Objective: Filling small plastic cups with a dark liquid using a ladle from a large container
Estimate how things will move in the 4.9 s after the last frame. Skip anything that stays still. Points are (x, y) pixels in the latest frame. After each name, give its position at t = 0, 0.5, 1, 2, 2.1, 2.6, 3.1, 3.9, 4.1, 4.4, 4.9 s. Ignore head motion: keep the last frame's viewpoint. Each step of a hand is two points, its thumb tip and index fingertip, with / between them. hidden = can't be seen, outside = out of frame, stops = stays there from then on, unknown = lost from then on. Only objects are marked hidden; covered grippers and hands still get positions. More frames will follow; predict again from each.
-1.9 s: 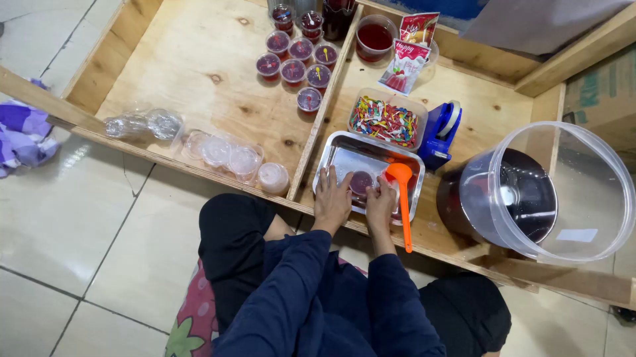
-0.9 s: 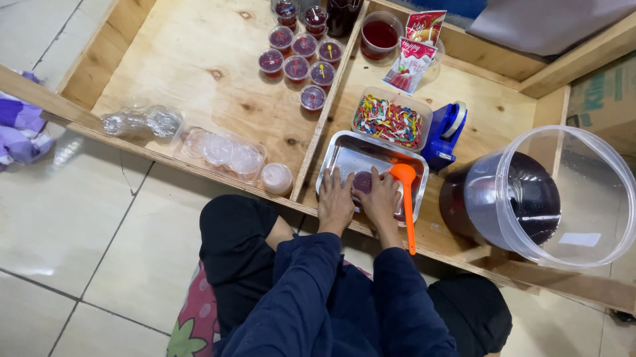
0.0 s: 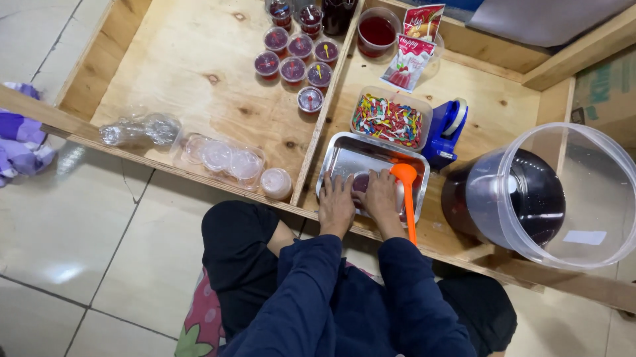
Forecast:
right hand: (357, 193)/(371, 171) (364, 200)/(359, 170) (363, 200)/(362, 172) (366, 202)/(362, 175) (366, 202)/(363, 174) (359, 200)/(374, 176) (363, 205)/(360, 178) (361, 206)/(372, 177) (360, 208)/(359, 178) (358, 205)/(362, 179) (355, 195)/(377, 178)

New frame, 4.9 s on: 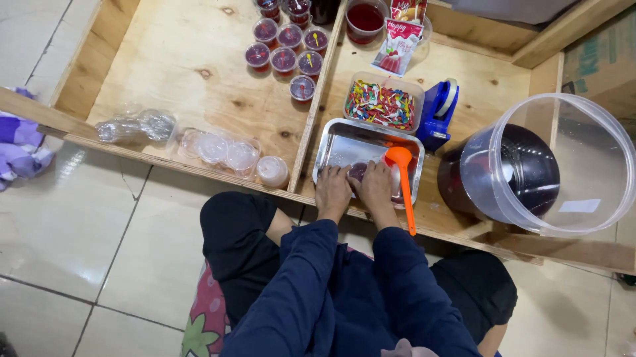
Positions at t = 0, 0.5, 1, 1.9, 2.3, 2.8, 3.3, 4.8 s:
right hand: (351, 180)/(372, 161) (357, 186)/(355, 159) (353, 182)/(372, 160) (358, 186)/(361, 163) (358, 182)/(364, 153) (383, 128)/(385, 124) (379, 121)/(382, 120) (356, 179)/(360, 184)

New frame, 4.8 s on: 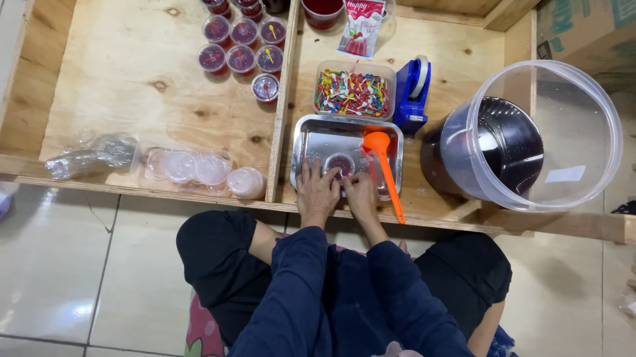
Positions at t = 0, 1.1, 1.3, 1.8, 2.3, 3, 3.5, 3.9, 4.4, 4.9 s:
left hand: (335, 180)/(339, 171) (336, 181)/(340, 170) (335, 180)/(335, 163) (381, 150)/(385, 130) (396, 131)/(408, 116) (395, 128)/(409, 117) (394, 130)/(408, 119) (395, 132)/(410, 119) (332, 163)/(340, 153) (327, 188)/(337, 178)
right hand: (341, 178)/(347, 182) (346, 173)/(345, 172) (354, 172)/(355, 167) (413, 128)/(423, 117) (413, 114)/(412, 114) (417, 133)/(412, 136) (407, 138)/(405, 141) (411, 138)/(408, 140) (366, 165)/(367, 162) (348, 172)/(348, 167)

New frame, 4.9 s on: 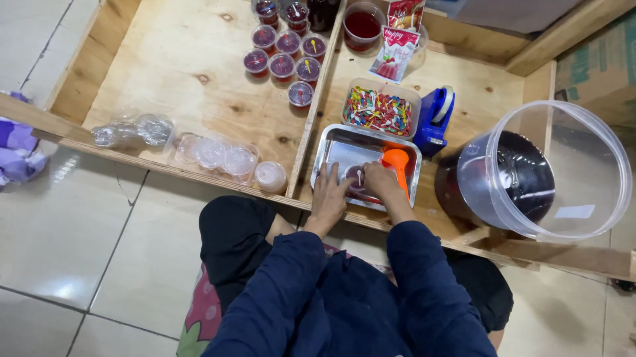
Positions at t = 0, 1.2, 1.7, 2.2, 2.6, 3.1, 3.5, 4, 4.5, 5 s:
lidded plastic cup of dark red liquid: (356, 178) (357, 182) (357, 176) (318, 133) (281, 117) (276, 106) (276, 94) stops
tiny white plastic spoon: (359, 178) (357, 178) (358, 174) (317, 131) (279, 115) (274, 104) (276, 92) stops
left hand: (342, 190)/(354, 181) (344, 193)/(355, 178) (344, 187)/(344, 165) (304, 136)/(302, 129) (267, 125)/(267, 116) (270, 111)/(267, 110) (271, 106)/(268, 101) (259, 102)/(255, 91) (269, 201)/(253, 157) (272, 191)/(253, 150)
right hand: (364, 179)/(364, 175) (361, 177)/(369, 176) (365, 174)/(370, 170) (326, 131)/(333, 125) (292, 124)/(297, 106) (283, 124)/(277, 111) (284, 116)/(278, 100) (290, 120)/(286, 111) (260, 190)/(260, 158) (270, 187)/(268, 155)

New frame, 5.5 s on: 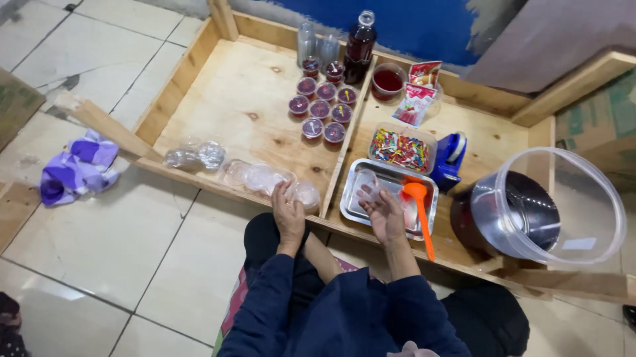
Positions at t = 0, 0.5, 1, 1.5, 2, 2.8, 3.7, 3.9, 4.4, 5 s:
orange plastic ladle: (421, 212) (421, 212) (422, 216) (520, 242) (542, 205) (505, 230) (500, 228) (496, 208) (501, 217) (506, 226)
small clear plastic cup: (367, 187) (413, 218) (427, 209) (431, 202) (438, 215) (435, 220) (441, 225) (435, 223) (433, 223) (429, 225)
left hand: (294, 203)/(290, 182) (430, 232)/(411, 205) (445, 229)/(425, 193) (447, 222)/(426, 182) (451, 237)/(437, 195) (445, 242)/(434, 200) (447, 247)/(443, 206) (442, 246)/(437, 205) (441, 245)/(434, 203) (439, 248)/(430, 206)
right hand: (381, 192)/(378, 184) (430, 228)/(426, 227) (429, 240)/(428, 228) (554, 288)/(554, 274) (550, 214)/(549, 209) (505, 225)/(503, 225) (505, 220)/(502, 223) (506, 206)/(502, 208) (523, 207)/(521, 211) (517, 219)/(522, 221)

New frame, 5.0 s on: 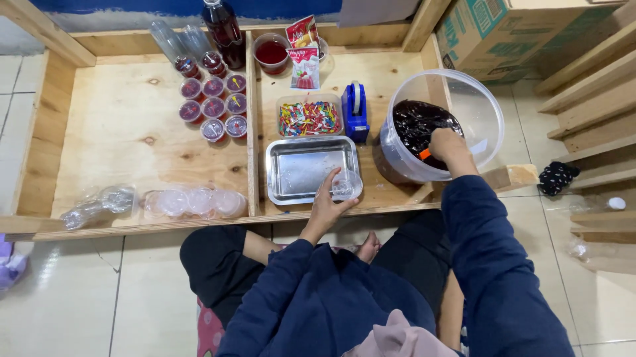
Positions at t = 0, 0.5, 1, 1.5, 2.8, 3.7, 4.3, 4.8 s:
orange plastic ladle: (426, 153) (410, 135) (417, 145) (433, 134) (415, 163) (447, 142) (438, 148) (458, 141)
small clear plastic cup: (345, 185) (345, 186) (352, 188) (358, 190) (358, 163) (360, 152) (358, 157) (364, 157)
left hand: (360, 203)/(341, 166) (360, 204)/(341, 168) (366, 207)/(348, 171) (372, 210)/(356, 172) (373, 181)/(352, 145) (375, 168)/(353, 132) (372, 172)/(351, 137) (377, 170)/(358, 138)
right hand: (432, 143)/(437, 143) (414, 132)/(412, 134) (422, 144)/(419, 139) (445, 135)/(446, 135) (467, 159)/(454, 162) (487, 168)/(480, 161) (466, 145)/(462, 145) (516, 146)/(501, 149)

